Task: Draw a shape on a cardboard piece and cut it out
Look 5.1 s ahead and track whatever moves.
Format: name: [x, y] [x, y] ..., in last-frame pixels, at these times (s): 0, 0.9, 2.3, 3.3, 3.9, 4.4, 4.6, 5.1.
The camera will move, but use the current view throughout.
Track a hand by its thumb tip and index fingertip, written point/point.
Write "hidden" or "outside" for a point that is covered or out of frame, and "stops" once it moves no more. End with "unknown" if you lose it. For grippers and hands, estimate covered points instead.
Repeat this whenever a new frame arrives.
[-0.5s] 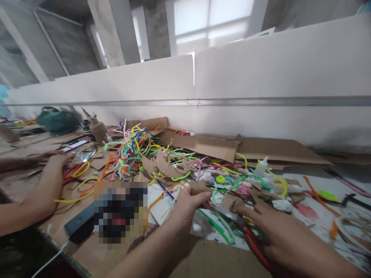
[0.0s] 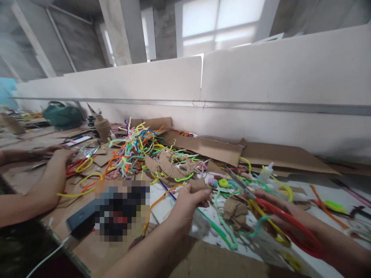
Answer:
red-handled scissors: [246, 232] [244, 225] [241, 221] [242, 222] [241, 220] [257, 208] [256, 212] [256, 214]
small brown cardboard piece: [198, 185] [203, 190] [204, 190] [204, 191] [203, 190] [217, 201] [224, 210] [229, 208]
cardboard craft with green pipe cleaners: [236, 211] [236, 211] [236, 211] [236, 211] [236, 211] [241, 209] [244, 214] [246, 216]
left hand: [213, 191]/[207, 191] [217, 199]/[212, 197] [217, 202]/[211, 200] [215, 203]/[211, 200] [217, 198]/[210, 197] [222, 212]/[223, 204] [235, 224]/[233, 215] [242, 220]/[234, 213]

